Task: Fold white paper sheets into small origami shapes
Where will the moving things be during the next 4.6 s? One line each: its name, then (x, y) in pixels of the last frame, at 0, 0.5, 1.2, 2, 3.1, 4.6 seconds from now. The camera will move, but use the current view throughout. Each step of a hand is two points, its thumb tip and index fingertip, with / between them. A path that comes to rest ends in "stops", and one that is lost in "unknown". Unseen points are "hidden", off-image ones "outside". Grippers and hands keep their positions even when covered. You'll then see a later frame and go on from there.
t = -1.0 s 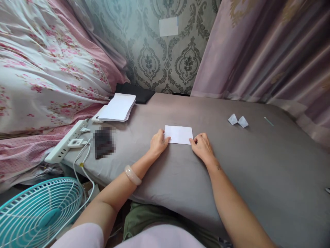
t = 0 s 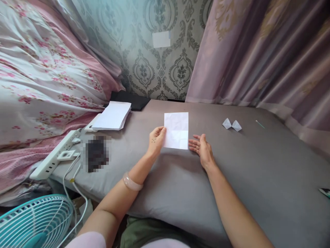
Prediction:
white paper sheet: (176, 131) (183, 147) (183, 143) stops
left hand: (167, 130)/(168, 131) (167, 143)/(172, 139) (175, 149)/(175, 150) (174, 145)/(172, 148) (173, 145)/(176, 141) (175, 146)/(174, 143)
right hand: (202, 134)/(193, 136) (191, 146)/(190, 143) (198, 153)/(191, 149) (190, 145)/(194, 150) (191, 146)/(193, 146) (188, 146)/(191, 134)

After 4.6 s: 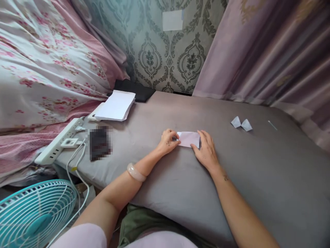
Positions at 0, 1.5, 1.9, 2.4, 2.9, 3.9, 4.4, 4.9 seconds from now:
left hand: (179, 141)/(179, 139) (177, 145)/(178, 146) (178, 143)/(177, 145) (178, 144)/(176, 144) (177, 143)/(180, 142) (179, 143)/(173, 131) (170, 139)/(170, 134) (172, 147)/(177, 144)
right hand: (194, 143)/(197, 130) (194, 144)/(193, 149) (193, 144)/(195, 147) (193, 144)/(196, 147) (193, 145)/(196, 147) (177, 151)/(181, 143) (185, 146)/(183, 142) (188, 146)/(182, 146)

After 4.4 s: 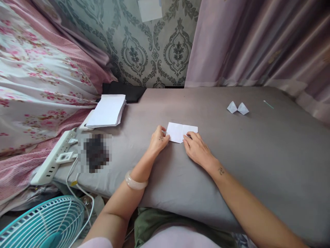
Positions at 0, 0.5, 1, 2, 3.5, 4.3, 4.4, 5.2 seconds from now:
left hand: (168, 136)/(167, 131) (171, 145)/(176, 141) (181, 141)/(181, 142) (179, 138)/(177, 138) (173, 129)/(170, 127) (176, 140)/(173, 135) (175, 138)/(176, 137) (185, 143)/(186, 140)
right hand: (184, 141)/(182, 138) (187, 141)/(181, 141) (193, 147)/(184, 145) (196, 147)/(183, 142) (192, 144)/(184, 147) (189, 147)/(180, 144) (188, 149)/(180, 144) (201, 139)/(194, 136)

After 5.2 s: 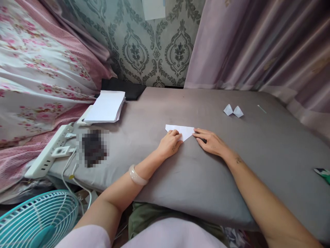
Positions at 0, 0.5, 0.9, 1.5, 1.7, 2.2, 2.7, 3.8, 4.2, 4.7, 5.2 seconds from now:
left hand: (182, 142)/(183, 139) (182, 142)/(183, 139) (182, 142)/(181, 139) (181, 142)/(180, 139) (182, 142)/(175, 126) (182, 144)/(175, 129) (182, 144)/(175, 131) (174, 141)/(176, 134) (172, 138)/(175, 130) (165, 138)/(169, 136) (174, 129)/(169, 131)
right hand: (198, 139)/(191, 136) (186, 129)/(180, 126) (183, 129)/(181, 128) (181, 133)/(176, 132) (180, 134)/(176, 133) (190, 133)/(186, 131) (193, 134)/(186, 135) (183, 137)/(179, 132) (184, 137)/(179, 131) (188, 139)/(184, 133) (187, 131)/(189, 136)

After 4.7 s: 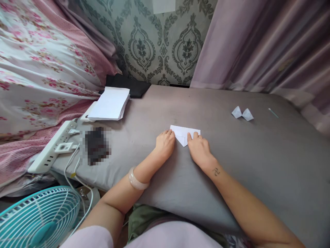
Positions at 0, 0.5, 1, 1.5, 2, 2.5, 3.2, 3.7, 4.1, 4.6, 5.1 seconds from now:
white paper sheet: (184, 134) (185, 135) (186, 135) (188, 135) (191, 134) (189, 133) (189, 132) (189, 133) (189, 132) (191, 132) (192, 132)
left hand: (170, 139)/(174, 137) (179, 129)/(174, 132) (176, 132)/(174, 128) (180, 130)/(178, 129) (181, 132)/(179, 132) (179, 133)/(177, 135) (175, 133)/(172, 137) (174, 133)/(172, 136) (174, 134)/(172, 136) (177, 136)/(188, 133) (182, 141)/(184, 140)
right hand: (194, 141)/(190, 135) (193, 133)/(195, 138) (195, 135)/(197, 125) (198, 134)/(200, 122) (202, 136)/(201, 133) (203, 137)/(197, 137) (203, 135)/(204, 139) (202, 135)/(204, 140) (202, 135)/(204, 140) (205, 136)/(206, 137) (182, 144)/(183, 134)

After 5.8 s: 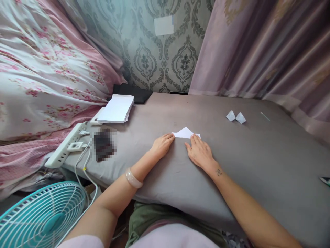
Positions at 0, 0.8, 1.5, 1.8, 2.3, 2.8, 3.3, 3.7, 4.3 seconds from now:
white paper sheet: (186, 134) (188, 134) (191, 131) (189, 125) (203, 132) (193, 126) (176, 120) (178, 120) (179, 122)
left hand: (168, 142)/(175, 137) (175, 136)/(178, 135) (186, 138)/(186, 133) (189, 127)/(190, 128) (205, 131)/(204, 130) (190, 117)/(191, 117) (173, 112)/(175, 112) (176, 114)/(177, 112) (177, 115)/(177, 112)
right hand: (186, 144)/(190, 136) (205, 138)/(199, 132) (199, 135)/(199, 128) (209, 125)/(209, 119) (206, 128)/(204, 128) (195, 123)/(198, 122) (178, 117)/(179, 116) (180, 119)/(176, 114) (180, 119)/(177, 112)

